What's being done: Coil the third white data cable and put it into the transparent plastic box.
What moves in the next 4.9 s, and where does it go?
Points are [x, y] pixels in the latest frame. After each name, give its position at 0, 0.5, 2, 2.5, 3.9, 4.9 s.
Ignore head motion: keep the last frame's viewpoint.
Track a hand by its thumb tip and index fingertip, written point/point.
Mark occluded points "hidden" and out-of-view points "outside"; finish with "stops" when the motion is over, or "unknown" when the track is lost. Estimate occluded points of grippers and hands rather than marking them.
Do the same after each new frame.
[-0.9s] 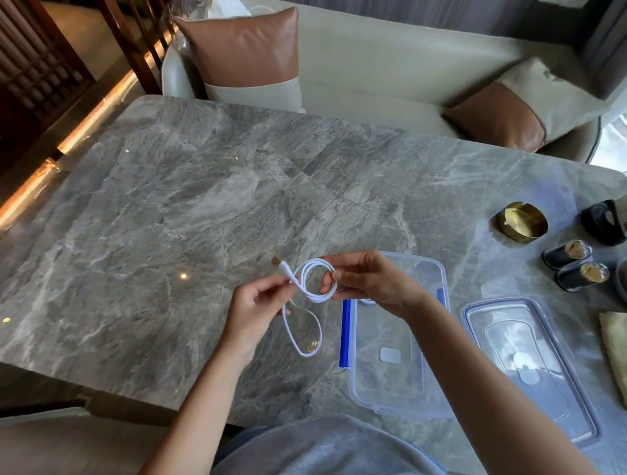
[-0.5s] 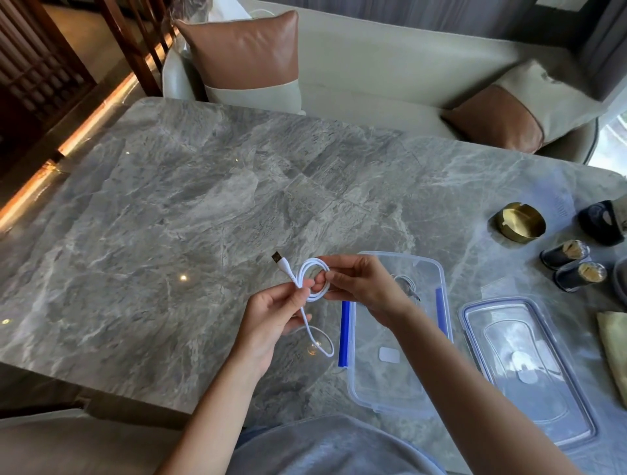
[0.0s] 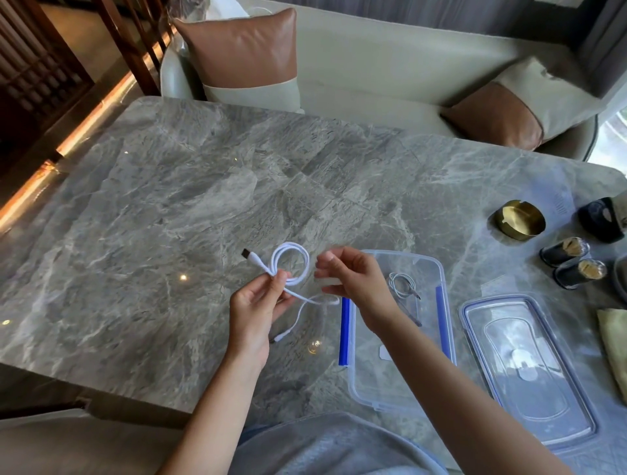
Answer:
white data cable: [290, 264] [297, 270] [314, 296] [303, 284] [297, 275] [305, 309]
left hand: [284, 273]/[294, 275] [291, 279]/[299, 280] [294, 303]/[304, 295] [291, 291]/[299, 290] [283, 278]/[291, 280] [294, 305]/[302, 309]
right hand: [322, 255]/[315, 263] [316, 260]/[304, 261] [320, 287]/[317, 289] [311, 274]/[306, 275] [325, 263]/[311, 266] [312, 308]/[304, 313]

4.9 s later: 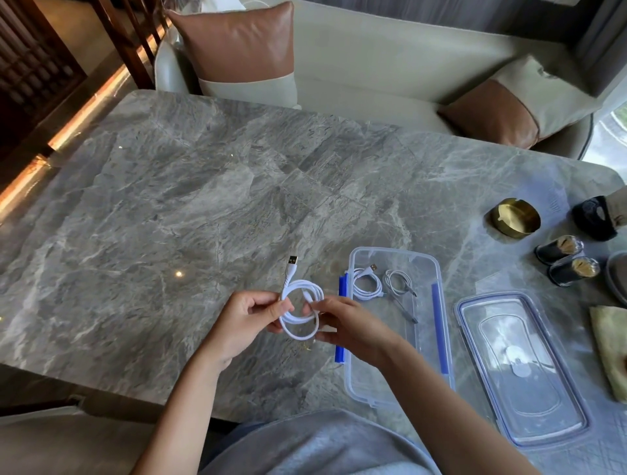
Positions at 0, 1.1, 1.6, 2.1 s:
white data cable: [302, 307] [319, 298] [376, 306] [364, 327]
left hand: [290, 302]/[299, 307] [305, 297]/[311, 307] [364, 297]/[363, 287] [356, 303]/[359, 279]
right hand: [308, 305]/[300, 310] [343, 275]/[332, 284] [384, 305]/[385, 302] [371, 325]/[375, 320]

